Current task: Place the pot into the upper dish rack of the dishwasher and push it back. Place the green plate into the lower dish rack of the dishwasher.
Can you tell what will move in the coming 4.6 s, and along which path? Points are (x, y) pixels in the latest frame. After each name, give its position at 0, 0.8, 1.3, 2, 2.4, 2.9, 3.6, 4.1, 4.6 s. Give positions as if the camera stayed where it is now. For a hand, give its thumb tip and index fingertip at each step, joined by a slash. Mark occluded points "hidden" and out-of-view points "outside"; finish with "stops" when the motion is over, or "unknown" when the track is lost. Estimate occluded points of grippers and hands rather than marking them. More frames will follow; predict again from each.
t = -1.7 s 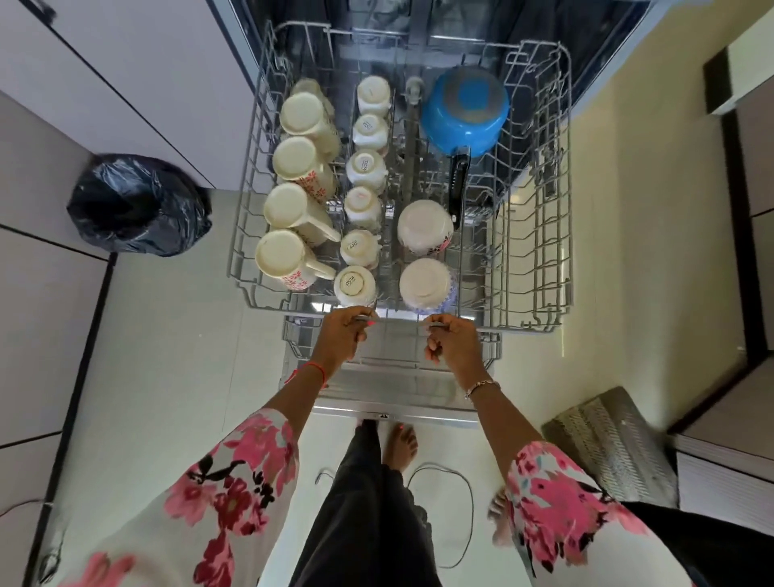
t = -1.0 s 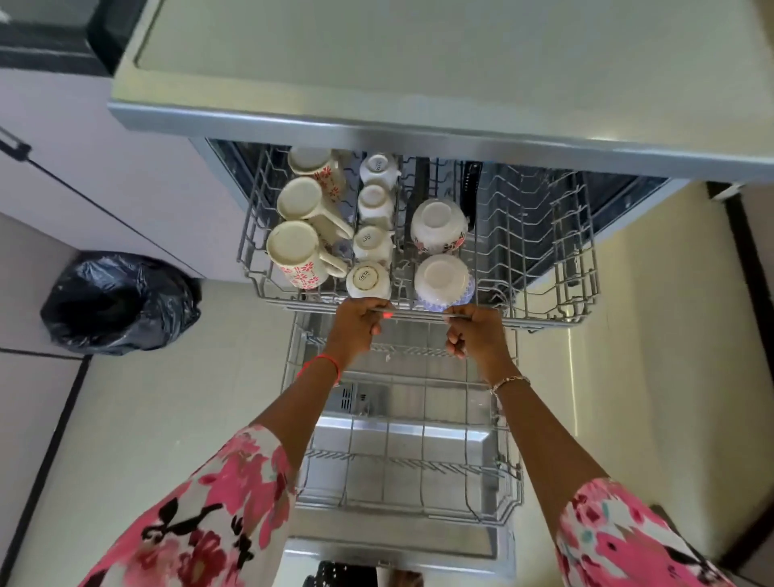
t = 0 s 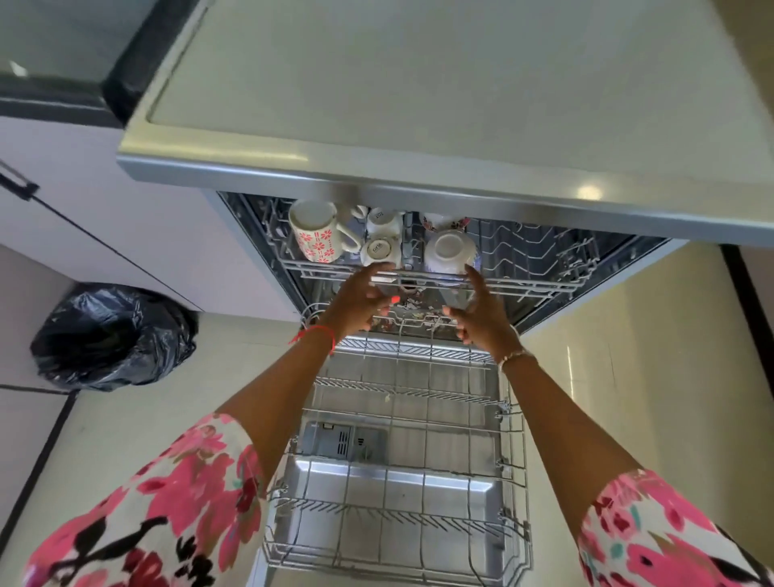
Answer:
left hand: (395, 298)/(393, 268) outside/(9, 576) outside outside outside outside outside outside outside
right hand: (446, 312)/(465, 268) outside/(261, 551) outside outside outside outside outside outside outside

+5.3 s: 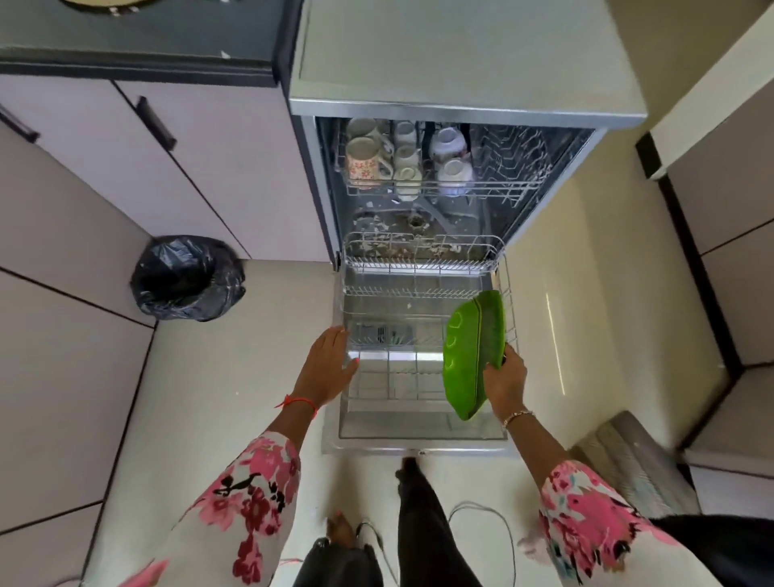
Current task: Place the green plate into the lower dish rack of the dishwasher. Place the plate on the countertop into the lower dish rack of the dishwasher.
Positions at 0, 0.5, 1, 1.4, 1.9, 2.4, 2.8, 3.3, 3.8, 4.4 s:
green leaf-shaped plate: (474, 353) (456, 273) (435, 269) (428, 268) stops
left hand: (357, 357)/(347, 328) (364, 297)/(355, 278) (339, 315)/(337, 286) (337, 311)/(337, 282) (336, 284)/(329, 261) (166, 268)/(162, 246) outside outside outside outside
right hand: (493, 368)/(489, 351) (462, 279)/(466, 266) (438, 284)/(446, 266) (422, 279)/(437, 265) (387, 262)/(395, 241) (223, 242)/(232, 231) (67, 122)/(84, 137) outside outside outside

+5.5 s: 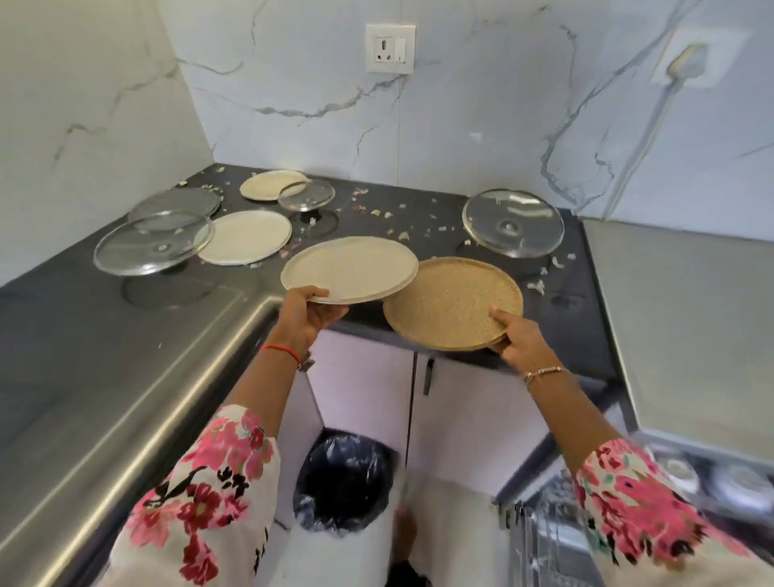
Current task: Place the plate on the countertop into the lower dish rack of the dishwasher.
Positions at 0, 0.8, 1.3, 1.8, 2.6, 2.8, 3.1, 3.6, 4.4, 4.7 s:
tan speckled plate: (453, 304) outside outside outside outside outside stops
cream round plate: (350, 269) outside outside outside outside outside outside outside outside outside
left hand: (329, 296)/(332, 283) outside outside outside outside outside outside outside outside outside
right hand: (484, 310)/(486, 313) outside outside outside outside outside outside outside outside outside

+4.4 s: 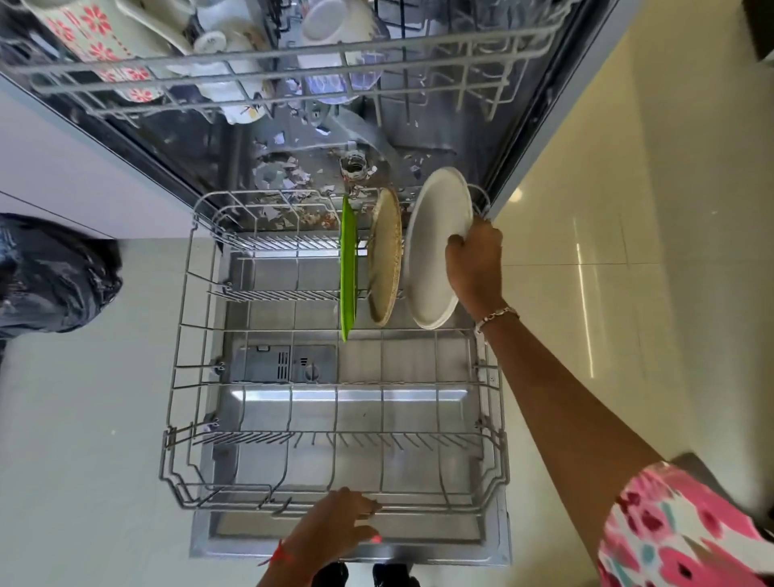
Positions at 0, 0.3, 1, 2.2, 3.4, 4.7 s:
cream round plate: (438, 247) (422, 251) stops
left hand: (383, 530)/(382, 496) (390, 514)/(389, 500) (319, 478)/(325, 453) unknown
right hand: (462, 236)/(452, 237) (436, 237)/(433, 248) (419, 279)/(449, 266) unknown

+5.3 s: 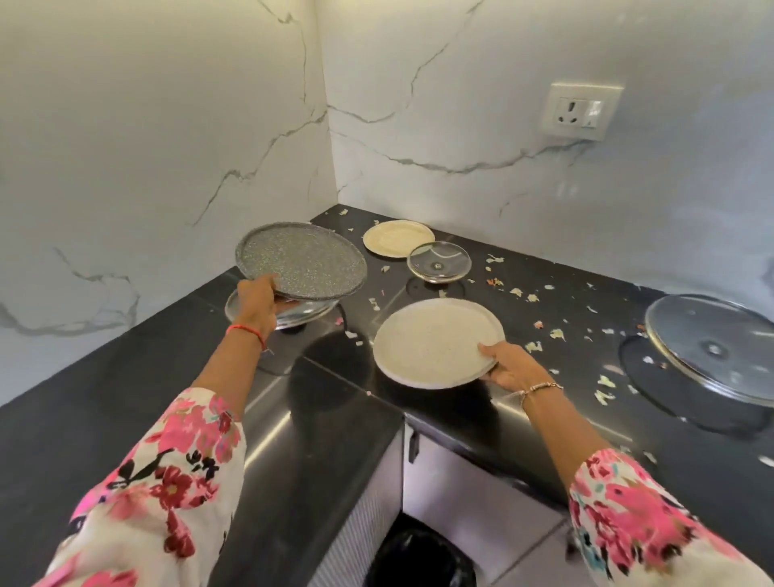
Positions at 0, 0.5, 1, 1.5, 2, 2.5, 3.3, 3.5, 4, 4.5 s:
off-white round plate: (439, 343) (597, 510) outside hidden hidden outside outside outside outside outside
grey speckled plate: (301, 261) (411, 460) outside outside outside outside outside outside outside outside
left hand: (277, 283)/(281, 277) (329, 479)/(341, 471) outside outside outside outside outside outside outside outside
right hand: (474, 349)/(478, 342) (640, 540)/(637, 517) outside unknown

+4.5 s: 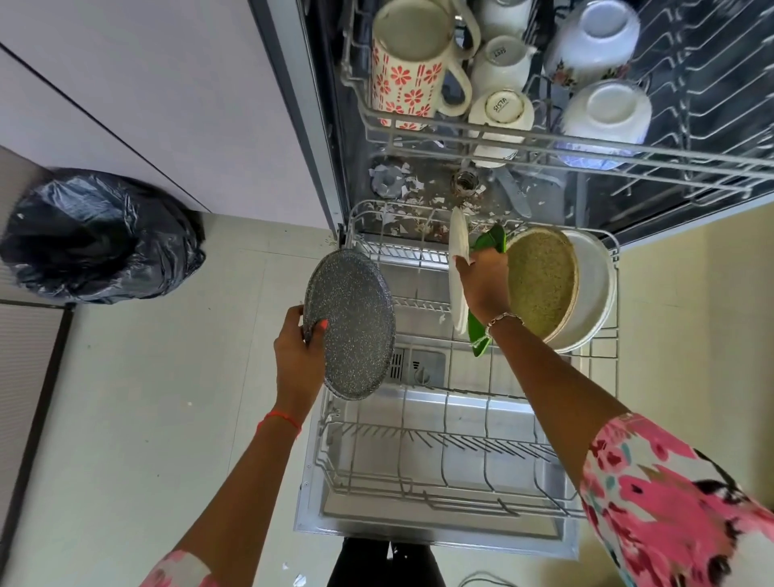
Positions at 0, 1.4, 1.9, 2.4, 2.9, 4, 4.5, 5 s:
off-white round plate: (458, 269) (441, 255) (441, 255) (441, 255) (441, 255) hidden hidden hidden
grey speckled plate: (350, 323) (418, 261) (422, 266) (423, 265) (424, 278) hidden hidden hidden
left hand: (321, 317)/(318, 307) (324, 390)/(326, 350) (323, 391)/(326, 351) (326, 396)/(326, 350) (335, 393)/(333, 359) unknown
right hand: (457, 252)/(470, 264) (417, 291)/(422, 306) (425, 284)/(427, 297) (415, 288)/(426, 286) (419, 327)/(428, 325) unknown

